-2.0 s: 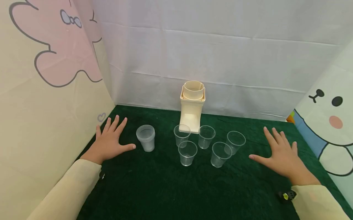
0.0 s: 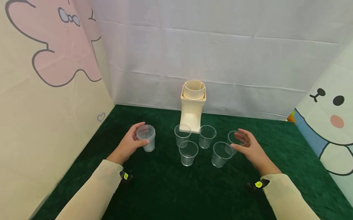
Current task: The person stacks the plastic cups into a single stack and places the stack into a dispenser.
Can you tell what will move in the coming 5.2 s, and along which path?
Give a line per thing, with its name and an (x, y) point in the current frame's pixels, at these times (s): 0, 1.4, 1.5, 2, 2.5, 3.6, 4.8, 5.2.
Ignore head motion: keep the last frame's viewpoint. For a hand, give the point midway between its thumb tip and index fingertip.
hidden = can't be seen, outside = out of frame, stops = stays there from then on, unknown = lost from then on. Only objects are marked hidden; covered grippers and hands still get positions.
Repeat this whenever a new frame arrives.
clear plastic cup: (236, 142) (237, 140) (238, 140) (240, 133) (236, 124) (200, 118) (158, 119) (150, 118)
right hand: (235, 136) (237, 135) (238, 134) (241, 127) (236, 119) (201, 112) (156, 112) (148, 112)

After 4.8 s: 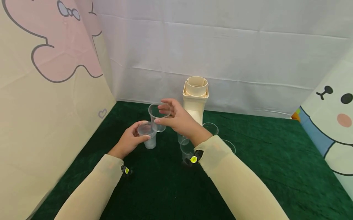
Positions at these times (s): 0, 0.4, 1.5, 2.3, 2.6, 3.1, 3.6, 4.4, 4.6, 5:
clear plastic cup: (159, 116) (151, 116) (146, 120) (148, 125) (148, 126) (148, 129) stops
right hand: (157, 109) (149, 109) (143, 114) (145, 119) (145, 121) (146, 122) (152, 122) (169, 120) (174, 119) (186, 119)

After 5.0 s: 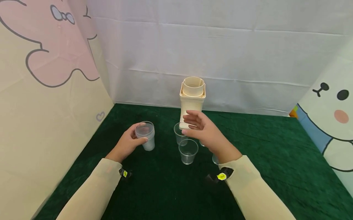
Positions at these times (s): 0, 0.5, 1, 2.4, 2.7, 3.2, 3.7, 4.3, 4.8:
clear plastic cup: (216, 158) (216, 158) (216, 158) (216, 158) (216, 158) (222, 152) stops
right hand: (184, 120) (203, 126) (218, 132) (225, 141) (224, 144) (220, 148) stops

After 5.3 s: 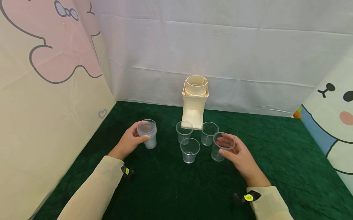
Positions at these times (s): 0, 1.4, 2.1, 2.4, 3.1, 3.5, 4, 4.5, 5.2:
clear plastic cup: (222, 146) (208, 127) (192, 125) (185, 125) (167, 123) (158, 121) (146, 116) (142, 116) (144, 119)
right hand: (220, 142) (204, 123) (189, 120) (182, 120) (164, 118) (155, 116) (144, 111) (138, 112) (141, 113)

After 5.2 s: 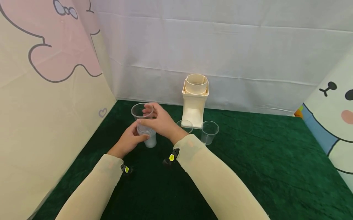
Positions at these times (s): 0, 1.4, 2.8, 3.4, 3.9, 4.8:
clear plastic cup: (144, 118) (147, 128) stops
right hand: (141, 112) (145, 118) (164, 119) (188, 128) (197, 135) (191, 145)

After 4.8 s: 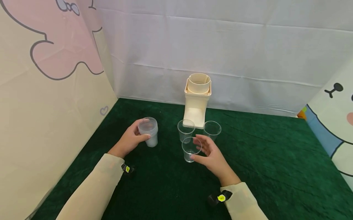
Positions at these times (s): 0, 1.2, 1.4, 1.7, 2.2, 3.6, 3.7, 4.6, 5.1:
clear plastic cup: (191, 150) (191, 149) (191, 149) (191, 148) (189, 147) (174, 132) (172, 130) (166, 118) (154, 112)
right hand: (193, 145) (190, 147) (190, 147) (190, 146) (187, 145) (172, 130) (170, 128) (163, 114) (153, 108)

